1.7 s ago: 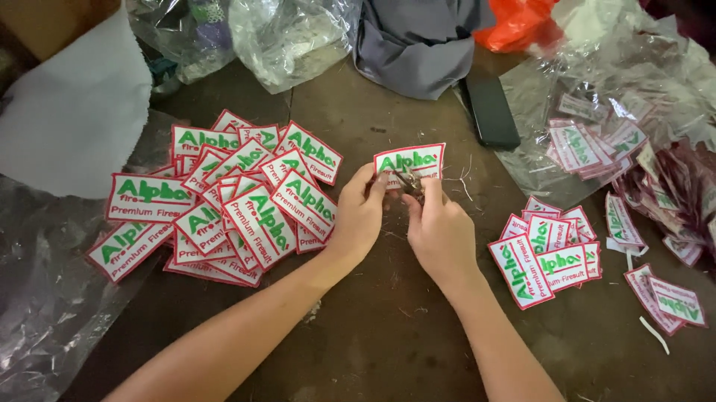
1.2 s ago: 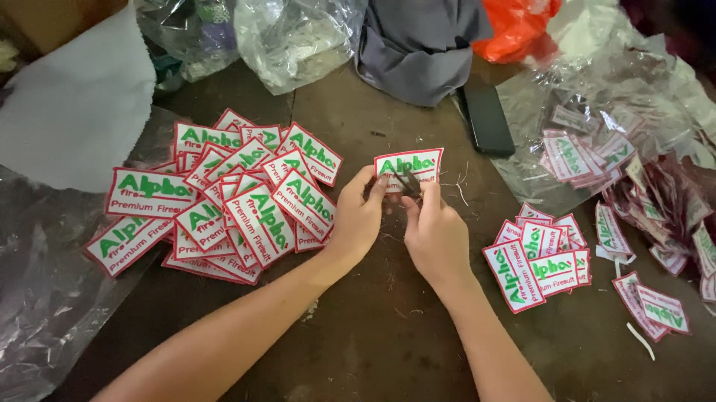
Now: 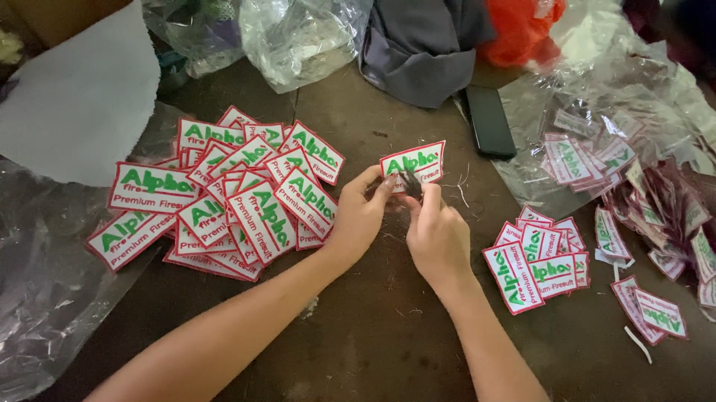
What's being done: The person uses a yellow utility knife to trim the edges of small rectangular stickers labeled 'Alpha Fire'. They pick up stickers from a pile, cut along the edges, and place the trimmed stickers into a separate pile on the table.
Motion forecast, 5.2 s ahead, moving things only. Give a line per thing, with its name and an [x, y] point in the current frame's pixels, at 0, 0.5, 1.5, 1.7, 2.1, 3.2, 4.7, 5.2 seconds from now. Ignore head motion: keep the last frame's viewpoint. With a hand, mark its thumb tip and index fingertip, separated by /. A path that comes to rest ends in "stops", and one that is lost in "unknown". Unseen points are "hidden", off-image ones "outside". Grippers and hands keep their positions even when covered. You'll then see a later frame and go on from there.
Alpha Fire patch with red border: [413, 166] [408, 161] [383, 151] [378, 154] [380, 155] [383, 153] [382, 154] [377, 153]
thread snips with yellow handle: [412, 185] [429, 185] [426, 185] [440, 187] [427, 192] [433, 188] [414, 200] [406, 205]
left hand: [391, 178]/[401, 170] [388, 175]/[396, 170] [384, 165]/[376, 161] [378, 167]/[374, 156] [388, 176]/[368, 146] [390, 176]/[377, 162] [390, 175]/[373, 155] [384, 173]/[370, 157]
right hand: [408, 200]/[422, 193] [426, 193]/[433, 190] [419, 194]/[429, 188] [426, 193]/[440, 185] [416, 202]/[433, 192] [428, 196]/[434, 196] [410, 210]/[421, 210] [405, 214]/[414, 217]

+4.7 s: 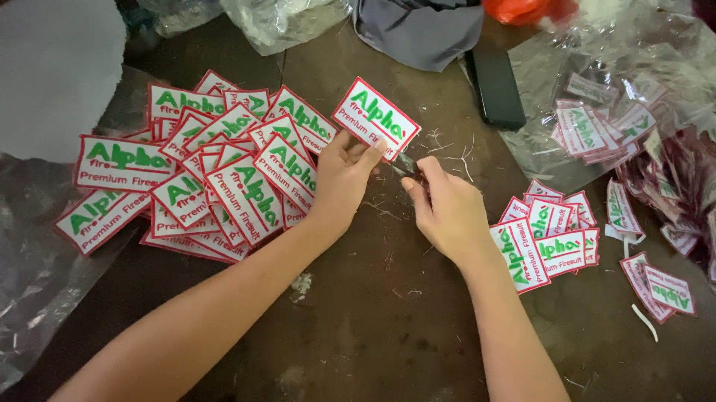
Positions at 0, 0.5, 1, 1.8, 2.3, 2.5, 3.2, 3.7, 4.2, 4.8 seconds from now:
Alpha Fire patch with red border: [376, 118] [370, 118] [372, 115] [376, 117] [377, 119] [376, 120] [382, 124] [381, 123] [375, 120] [390, 145]
thread snips with yellow handle: [411, 170] [402, 175] [416, 171] [423, 157] [426, 159] [424, 161] [420, 159] [415, 163] [427, 160] [443, 173]
left hand: [384, 142]/[366, 121] [378, 139]/[363, 123] [381, 140]/[367, 121] [386, 142]/[375, 128] [385, 141]/[377, 122] [389, 144]/[377, 123] [398, 152]/[388, 134] [394, 152]/[385, 134] [389, 147]/[379, 130] [413, 164]/[394, 144]
right hand: [406, 180]/[419, 180] [401, 185]/[411, 188] [408, 179]/[422, 180] [417, 168]/[431, 170] [416, 167]/[435, 167] [414, 170]/[432, 170] [421, 169]/[430, 167] [415, 174]/[425, 172] [426, 169]/[435, 170] [423, 164]/[423, 167]

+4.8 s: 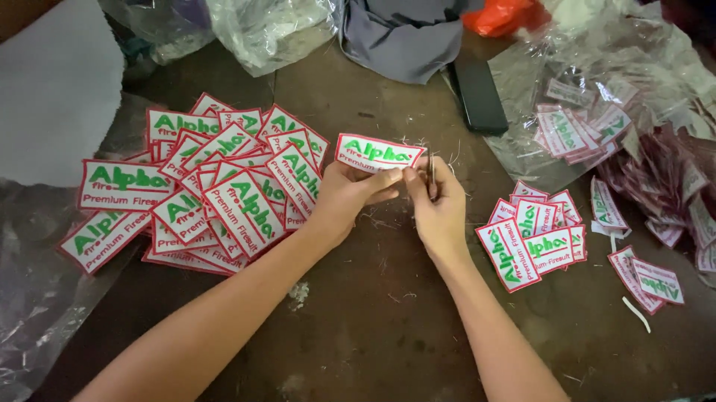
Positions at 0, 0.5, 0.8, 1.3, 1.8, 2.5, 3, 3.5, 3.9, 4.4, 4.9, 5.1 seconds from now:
Alpha Fire patch with red border: [379, 154] [352, 142] [353, 145] [365, 152] [362, 152] [363, 153] [372, 157] [375, 159] [377, 159] [379, 162] stops
thread snips with yellow handle: [431, 179] [398, 171] [395, 169] [405, 168] [401, 168] [402, 167] [411, 170] [414, 169] [416, 168] [419, 168] stops
left hand: [401, 171]/[383, 154] [384, 157]/[373, 152] [389, 160]/[378, 156] [404, 170]/[394, 168] [399, 166]/[393, 170] [400, 168]/[390, 166] [405, 176]/[394, 163] [406, 181]/[392, 166] [411, 181]/[395, 164] [419, 181]/[404, 166] stops
right hand: [411, 170]/[411, 174] [396, 180]/[394, 177] [401, 181]/[391, 183] [410, 178]/[391, 182] [404, 178]/[386, 185] [403, 177]/[387, 187] [411, 175]/[396, 184] [414, 173]/[398, 182] [418, 174]/[402, 185] [422, 172]/[405, 183] stops

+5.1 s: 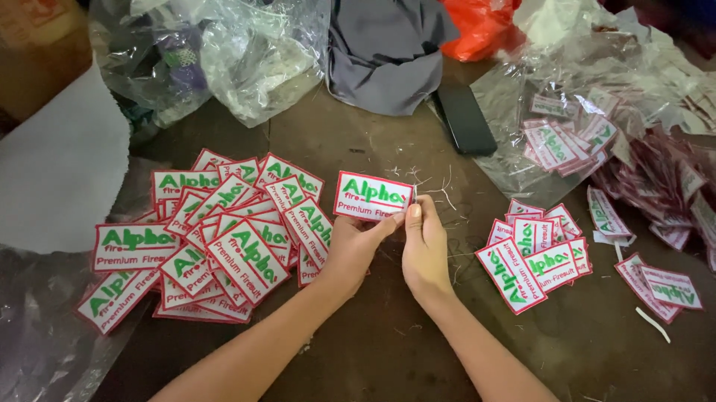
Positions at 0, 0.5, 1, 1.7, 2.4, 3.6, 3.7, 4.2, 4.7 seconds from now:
Alpha Fire patch with red border: [375, 198] [374, 186] [373, 186] [374, 189] [358, 189] [351, 185] stops
thread snips with yellow handle: [415, 199] [417, 198] [415, 198] [414, 200] [433, 213] [393, 205] stops
left hand: [411, 214]/[396, 201] [402, 213]/[396, 210] [402, 209]/[396, 206] [408, 207]/[399, 203] [385, 200]/[384, 209] [380, 199]/[372, 198] stops
right hand: [419, 202]/[403, 212] [422, 204]/[405, 217] [415, 201]/[395, 209] [414, 200]/[391, 204] [445, 196]/[423, 205] [397, 209]/[388, 215] [402, 207]/[388, 218] stops

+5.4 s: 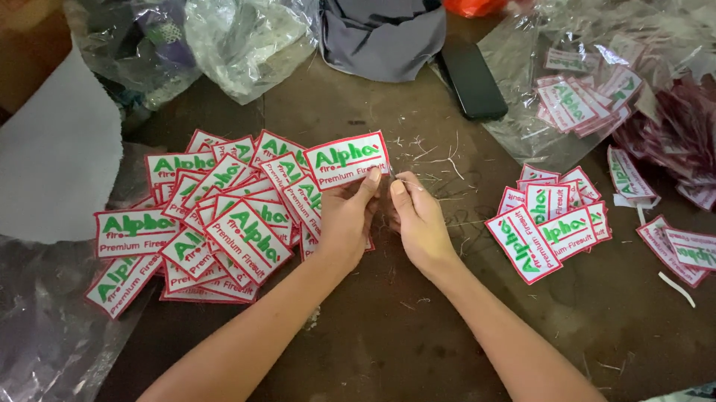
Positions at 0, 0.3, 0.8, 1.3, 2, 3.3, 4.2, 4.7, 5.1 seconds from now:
Alpha Fire patch with red border: [348, 161] [349, 161] [348, 160] [347, 160] [350, 160] [399, 144] [395, 149] stops
thread snips with yellow handle: [394, 180] [396, 180] [393, 180] [394, 179] [405, 171] [403, 174] stops
right hand: [397, 183]/[386, 199] [403, 181]/[388, 201] [395, 186]/[386, 195] [397, 184]/[386, 196] [405, 177]/[397, 185] [392, 186]/[411, 185] [396, 185]/[409, 183] [397, 185]/[410, 183] [397, 186]/[405, 187]

